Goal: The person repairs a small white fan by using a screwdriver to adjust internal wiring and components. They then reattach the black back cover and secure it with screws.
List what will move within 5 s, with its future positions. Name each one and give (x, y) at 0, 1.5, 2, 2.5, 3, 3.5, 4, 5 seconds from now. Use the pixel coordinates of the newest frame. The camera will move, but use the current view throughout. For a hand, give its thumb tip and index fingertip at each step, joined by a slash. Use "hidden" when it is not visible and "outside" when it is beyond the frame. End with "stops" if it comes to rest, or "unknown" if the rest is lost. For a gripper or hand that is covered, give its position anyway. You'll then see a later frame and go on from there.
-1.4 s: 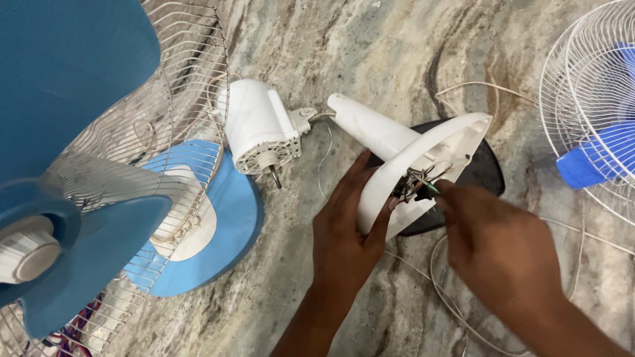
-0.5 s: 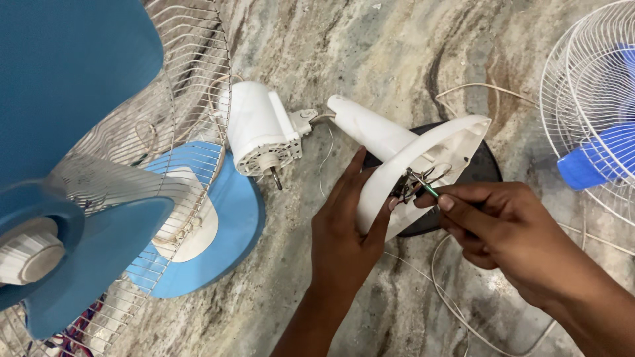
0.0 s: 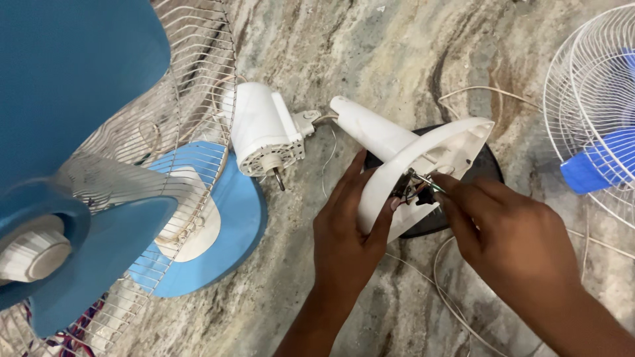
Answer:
green-handled screwdriver: (437, 188) (468, 196) (446, 189) (426, 187) (426, 191) (427, 186) (464, 200) (431, 189)
left hand: (394, 198)/(374, 165) (391, 199)/(373, 167) (392, 199)/(374, 167) (385, 195)/(358, 148) (387, 194)/(370, 159) (388, 195)/(366, 155) (388, 197)/(368, 158) (389, 197)/(364, 151)
right hand: (444, 202)/(440, 184) (460, 207)/(456, 189) (454, 201)/(445, 196) (450, 204)/(434, 183) (434, 201)/(418, 215) (451, 213)/(438, 182) (460, 216)/(445, 194) (451, 217)/(437, 186)

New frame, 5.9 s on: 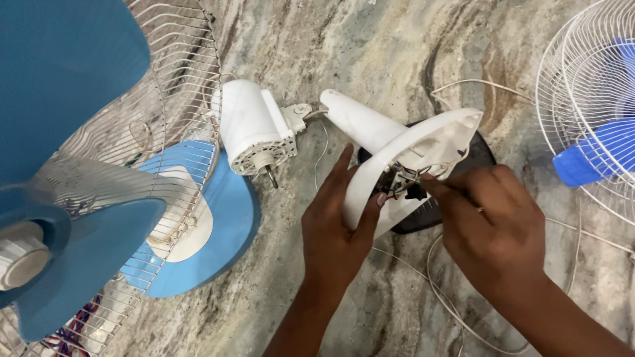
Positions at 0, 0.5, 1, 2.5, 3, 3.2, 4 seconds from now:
white fan base housing: (409, 164) (421, 170) (425, 171) (421, 187) (411, 184) (409, 183) (401, 191)
green-handled screwdriver: (419, 179) (479, 207) (480, 209) outside outside outside outside
left hand: (379, 195)/(360, 158) (397, 209)/(380, 175) (404, 211)/(387, 178) (393, 212)/(365, 164) (385, 211)/(367, 191) (384, 210)/(367, 194) (371, 217)/(355, 195)
right hand: (447, 196)/(431, 177) (423, 191)/(427, 177) (427, 192)/(430, 179) outside outside outside outside

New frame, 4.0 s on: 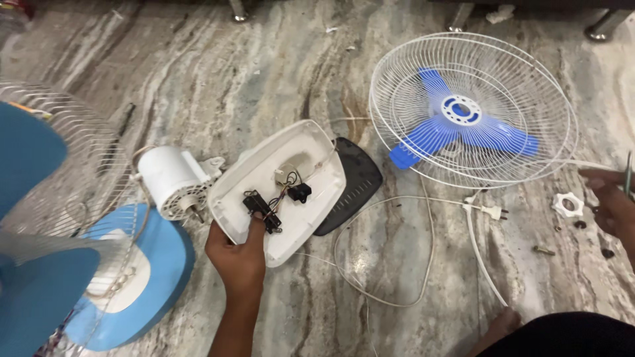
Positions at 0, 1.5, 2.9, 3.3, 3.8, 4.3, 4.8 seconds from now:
green-handled screwdriver: (628, 178) (293, 197) (301, 188) (284, 200) (268, 208) (263, 207) (276, 212)
left hand: (257, 215)/(244, 202) (270, 227)/(260, 216) (263, 229)/(253, 214) (254, 225)/(244, 213) (255, 224)/(246, 213) (256, 224)/(247, 213) (257, 224)/(229, 200)
right hand: (591, 183)/(583, 179) (273, 211)/(269, 204) (274, 211)/(277, 192) (286, 213)/(269, 183) (282, 224)/(267, 203) (290, 227)/(271, 208) (288, 225)/(286, 212)

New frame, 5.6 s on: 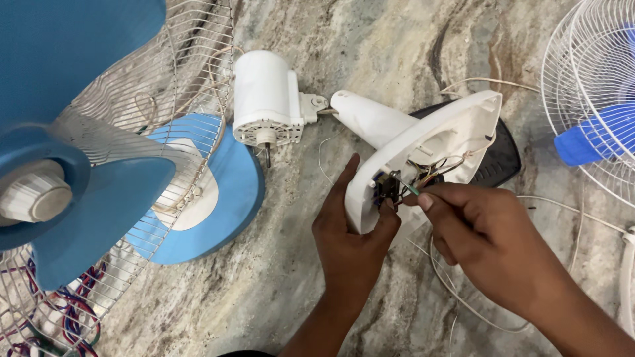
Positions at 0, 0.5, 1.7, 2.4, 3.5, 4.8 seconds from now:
white fan base housing: (422, 159) (418, 158) (418, 153) (418, 154) (417, 155) (403, 160)
green-handled screwdriver: (415, 191) (412, 186) (430, 197) (431, 199) (449, 197) (510, 129)
left hand: (389, 203)/(354, 158) (385, 202)/(352, 157) (385, 201)/(351, 154) (384, 201)/(350, 154) (383, 199)/(351, 153) (374, 191)/(350, 170)
right hand: (422, 208)/(417, 206) (424, 206)/(417, 187) (425, 209)/(422, 193) (425, 212)/(426, 189) (435, 204)/(427, 184) (518, 157)/(502, 159)

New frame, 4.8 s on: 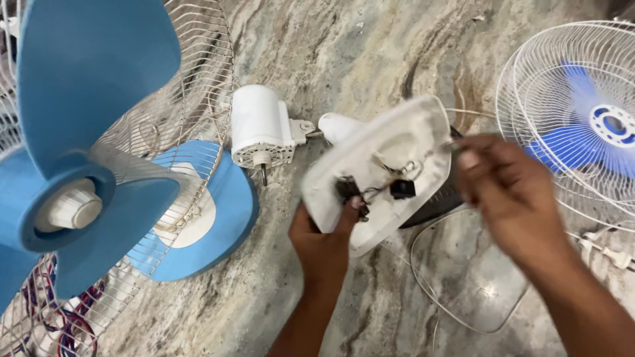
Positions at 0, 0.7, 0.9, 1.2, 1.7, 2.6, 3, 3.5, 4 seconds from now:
white fan base housing: (379, 175) (385, 166) (393, 173) (388, 174) (382, 171) (408, 180) (412, 180) (409, 181) (406, 181)
green-handled screwdriver: (456, 148) (435, 187) (443, 184) (455, 174) (440, 184) (445, 178) (447, 175) (441, 180) (467, 162)
left hand: (356, 201)/(336, 185) (338, 217)/(344, 199) (345, 219)/(343, 199) (335, 215)/(333, 198) (322, 215)/(338, 199) (357, 226)/(357, 210) (364, 231)/(365, 210) (353, 232)/(357, 215) (348, 227)/(352, 210)
right hand: (464, 169)/(453, 171) (407, 195)/(418, 161) (416, 189)/(424, 156) (430, 187)/(427, 151) (412, 192)/(411, 157) (416, 185)/(423, 157) (416, 184)/(423, 161) (410, 192)/(414, 152) (434, 182)/(433, 167)

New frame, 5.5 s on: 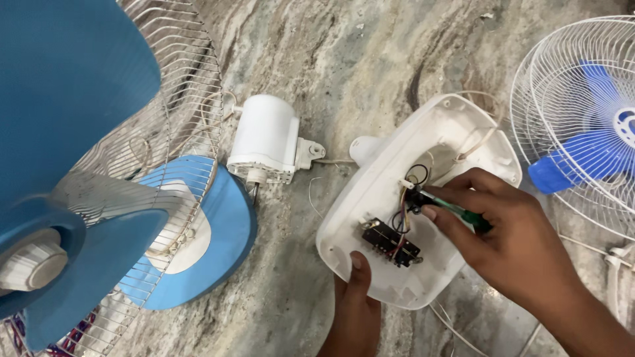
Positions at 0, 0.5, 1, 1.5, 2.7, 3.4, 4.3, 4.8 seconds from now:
white fan base housing: (416, 200) (416, 205) (382, 183) (348, 160) (344, 158) (352, 177) (364, 152) (374, 154)
green-handled screwdriver: (456, 209) (472, 193) (484, 190) (492, 188) (556, 177) hidden (551, 227) (551, 192)
black vented base cover: hidden hidden (490, 204) (445, 197) (462, 204) (466, 172) (396, 193) (407, 208)
left hand: (355, 251)/(356, 233) (354, 247)/(349, 224) (313, 222)/(312, 199) (277, 214)/(270, 185) (268, 216)/(269, 186) (335, 248)/(313, 194) (334, 230)/(321, 197) (325, 228)/(320, 197)
right hand: (434, 215)/(430, 192) (441, 205)/(451, 178) (544, 163)/(530, 167) (477, 194)/(508, 168) (537, 195)/(540, 182) (431, 266)/(445, 270) (503, 194)/(533, 162) (509, 197)/(510, 191)

